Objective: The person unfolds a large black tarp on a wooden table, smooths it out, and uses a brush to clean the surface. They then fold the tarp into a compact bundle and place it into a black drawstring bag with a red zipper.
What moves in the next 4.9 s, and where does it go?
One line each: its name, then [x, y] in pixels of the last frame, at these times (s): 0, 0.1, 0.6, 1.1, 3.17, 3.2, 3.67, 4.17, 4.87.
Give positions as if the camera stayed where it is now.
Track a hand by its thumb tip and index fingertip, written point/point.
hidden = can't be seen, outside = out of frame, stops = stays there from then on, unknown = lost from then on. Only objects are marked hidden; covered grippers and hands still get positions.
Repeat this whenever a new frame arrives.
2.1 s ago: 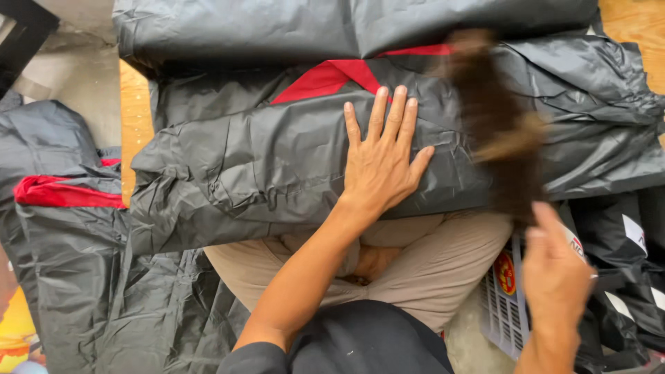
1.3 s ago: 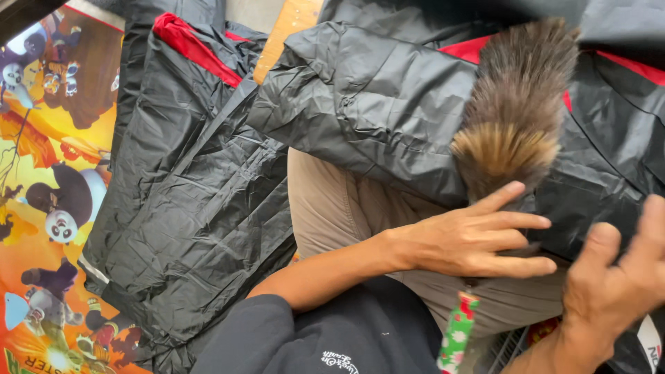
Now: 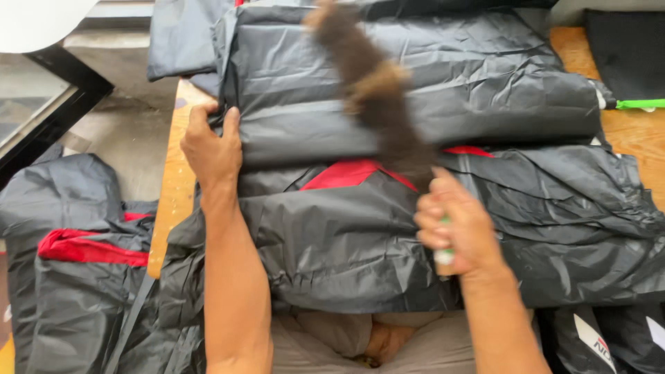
brown feather duster with green floral handle: [387, 112] [494, 106] [405, 105] [370, 137] hidden hidden outside outside [406, 191]
black tarp-like raincoat with red panels: [400, 171] [401, 166] [384, 168] [387, 174] [432, 175] [419, 182] [404, 188] [388, 189] [385, 188]
left hand: [237, 117]/[221, 113] [238, 119]/[222, 116] [198, 119]/[207, 124] [193, 116]/[200, 111] [244, 104]/[270, 76] [282, 122]/[297, 85] [365, 213]/[356, 168] [396, 204]/[387, 156] [374, 152]/[373, 123]
right hand: [441, 194]/[438, 185] [509, 179]/[517, 201] [415, 202]/[412, 211] [347, 225]/[343, 211] unknown

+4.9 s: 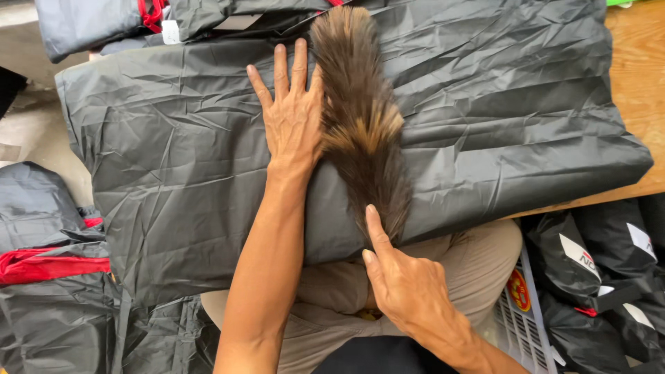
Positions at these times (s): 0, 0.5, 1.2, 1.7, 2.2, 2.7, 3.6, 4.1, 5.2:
brown feather duster with green floral handle: [364, 143] [613, 99] outside [641, 120] [395, 160] [149, 230] [262, 218] [326, 203] [213, 240]
left hand: [327, 103]/[320, 70] [347, 91]/[334, 53] [344, 94]/[329, 56] [340, 92]/[325, 54] [452, 211]/[455, 221] [207, 282]/[211, 267] [325, 248]/[341, 235] [341, 245]/[282, 211] [330, 240]/[287, 208]
right hand: [369, 263]/[372, 215] [589, 213]/[583, 170] [588, 217]/[597, 169] [604, 215]/[589, 169] [504, 242]/[478, 235] [443, 192]/[459, 161] [467, 209]/[471, 192] [366, 320]/[371, 268] [350, 310]/[324, 268]

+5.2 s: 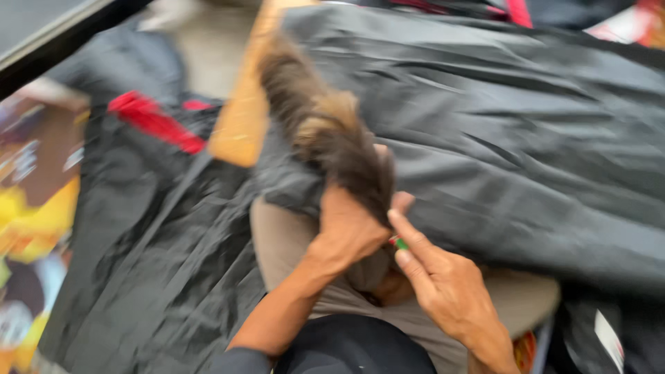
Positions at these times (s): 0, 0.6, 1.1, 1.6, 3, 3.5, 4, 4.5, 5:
brown feather duster with green floral handle: [338, 140] outside outside [399, 161] [558, 153] [526, 146] outside outside outside
left hand: [407, 202]/[383, 158] [413, 197]/[401, 152] [417, 195]/[402, 152] [401, 174]/[368, 115] [418, 152]/[389, 101] [413, 152]/[388, 105] [416, 153]/[384, 108] [414, 153]/[385, 108] [422, 213]/[420, 144]
right hand: [403, 263]/[394, 220] [623, 319]/[650, 287] outside [442, 306]/[439, 269] [586, 279]/[585, 250] [542, 312]/[552, 274] outside outside outside

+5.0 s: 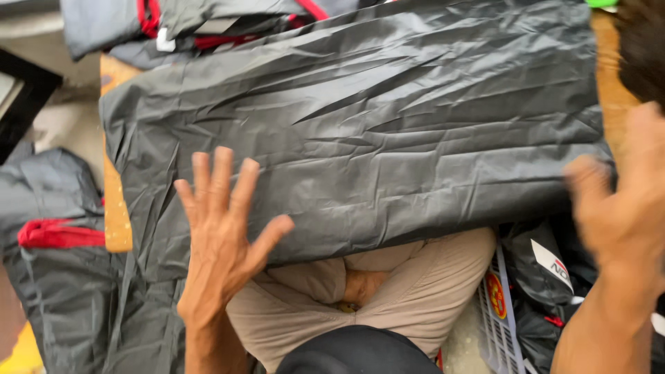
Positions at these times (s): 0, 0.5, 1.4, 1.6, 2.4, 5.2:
black tarp-like raincoat with red panels: [359, 140] [353, 154] [343, 150] [333, 153] [351, 154] [352, 161]
left hand: [290, 230]/[253, 172] [230, 285]/[256, 224] [322, 119]/[304, 78] [320, 119]/[302, 76] [329, 121]/[308, 76] [156, 98]/[137, 62]
right hand: [517, 201]/[575, 130] [448, 253]/[392, 224] [359, 129]/[370, 84] [467, 73]/[488, 39] [472, 52]/[495, 14] [468, 68]/[463, 32]

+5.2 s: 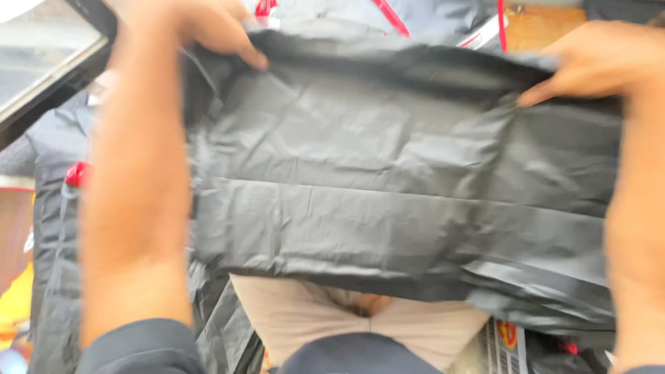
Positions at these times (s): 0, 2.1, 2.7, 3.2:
left hand: [269, 80]/[254, 50] [382, 148]/[374, 144] [357, 242]/[373, 206] [361, 215]/[382, 207]
right hand: [527, 109]/[524, 82] [445, 237]/[444, 198] [469, 233]/[449, 212] [456, 242]/[476, 202]

